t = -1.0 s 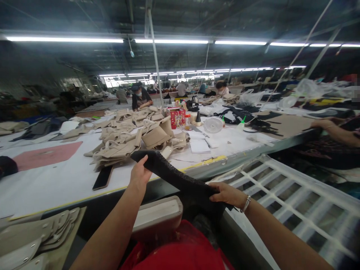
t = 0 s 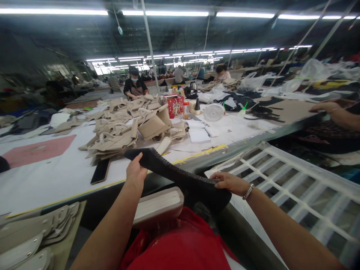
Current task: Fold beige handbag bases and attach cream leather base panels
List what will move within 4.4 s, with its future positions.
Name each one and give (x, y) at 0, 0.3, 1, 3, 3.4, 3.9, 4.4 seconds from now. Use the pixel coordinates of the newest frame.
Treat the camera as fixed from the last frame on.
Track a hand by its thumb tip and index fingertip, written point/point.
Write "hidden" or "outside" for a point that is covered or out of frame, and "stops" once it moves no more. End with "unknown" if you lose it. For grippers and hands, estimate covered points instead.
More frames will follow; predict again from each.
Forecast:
stack of black curved fabric pieces: (179, 175) (191, 166) (228, 136) (228, 129) (254, 132) (269, 131) (277, 138)
left hand: (143, 154)/(140, 151) (154, 149)/(150, 147) (206, 135)/(203, 133) (211, 124)/(209, 123) (230, 122)/(228, 121) unknown
right hand: (216, 188)/(211, 182) (227, 175)/(222, 171) (256, 136)/(258, 135) (234, 135)/(232, 135) (265, 134)/(258, 140) (274, 140)/(271, 141) (286, 142)/(283, 143)

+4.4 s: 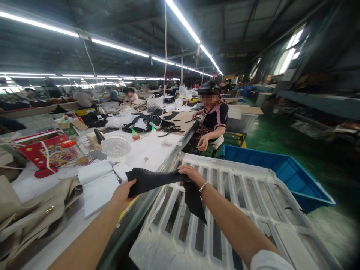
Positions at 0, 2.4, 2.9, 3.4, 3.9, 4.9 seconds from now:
stack of black curved fabric pieces: (166, 179) hidden (165, 112) hidden hidden hidden

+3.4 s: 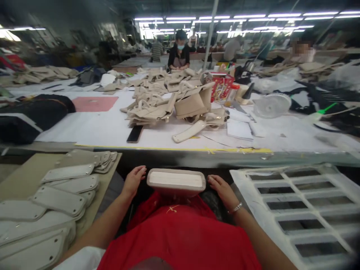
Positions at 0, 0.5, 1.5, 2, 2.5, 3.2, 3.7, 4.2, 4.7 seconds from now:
cream leather base panel: (189, 132) (189, 132) (185, 133) (177, 138) (176, 175) (171, 183) stops
left hand: (146, 167)/(147, 166) (150, 173)/(151, 170) (179, 134)/(180, 134) (162, 130)/(163, 129) (156, 161)/(158, 161) (156, 170)/(153, 175) (155, 171)/(151, 176) (156, 171)/(151, 176) (199, 189)/(199, 170)
right hand: (210, 178)/(207, 177) (202, 178)/(199, 175) (190, 142)/(191, 136) (195, 134)/(192, 131) (202, 166)/(203, 173) (202, 176)/(206, 183) stops

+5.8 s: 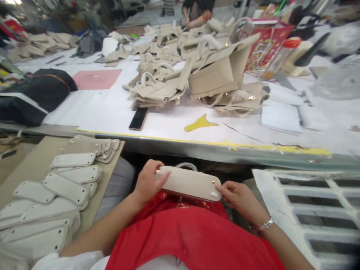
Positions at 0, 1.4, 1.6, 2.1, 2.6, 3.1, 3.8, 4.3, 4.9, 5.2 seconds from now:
cream leather base panel: (187, 183) (178, 182) (178, 182) (176, 181) (180, 182) (183, 182) (182, 182) (181, 182) (177, 179) (178, 179)
left hand: (170, 174)/(166, 167) (148, 171)/(146, 175) (148, 171)/(146, 176) (150, 174)/(147, 175) (210, 206)/(213, 179) (213, 203)/(215, 181) (213, 204)/(217, 180) (211, 204)/(215, 178) (149, 173)/(148, 177) (149, 171)/(148, 175)
right hand: (217, 185)/(224, 197) (207, 185)/(217, 196) (208, 185)/(217, 197) (211, 186)/(219, 197) (217, 188)/(223, 197) (219, 188)/(225, 196) (219, 189)/(225, 197) (218, 187)/(225, 197) (164, 187)/(168, 164) (152, 186)/(158, 164)

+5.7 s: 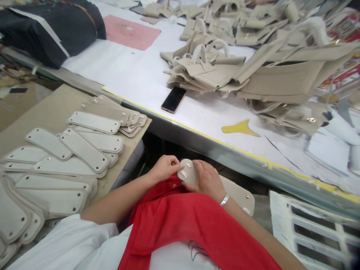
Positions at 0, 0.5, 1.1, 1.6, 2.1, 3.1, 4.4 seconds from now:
left hand: (184, 166)/(179, 168) (185, 166)/(180, 167) (192, 188)/(200, 164) (197, 191)/(206, 168) (198, 190)/(207, 171) (203, 178)/(205, 171) (238, 220)/(250, 191)
right hand: (185, 181)/(191, 162) (189, 186)/(197, 162) (209, 198)/(215, 174) (210, 195)/(215, 173) (209, 199)/(214, 175) (217, 186)/(223, 183) (247, 203)/(243, 193)

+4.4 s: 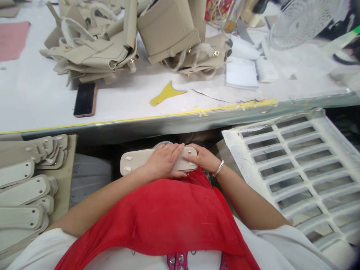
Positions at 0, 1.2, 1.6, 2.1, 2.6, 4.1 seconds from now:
left hand: (184, 175)/(183, 146) (188, 170)/(184, 145) (184, 167)/(182, 146) (177, 162)/(175, 148) (182, 168)/(179, 147) (177, 175)/(175, 146)
right hand: (184, 157)/(183, 151) (194, 159)/(200, 166) (195, 157)/(202, 165) (184, 158)/(195, 168) (192, 157)/(202, 165) (192, 164)/(194, 143)

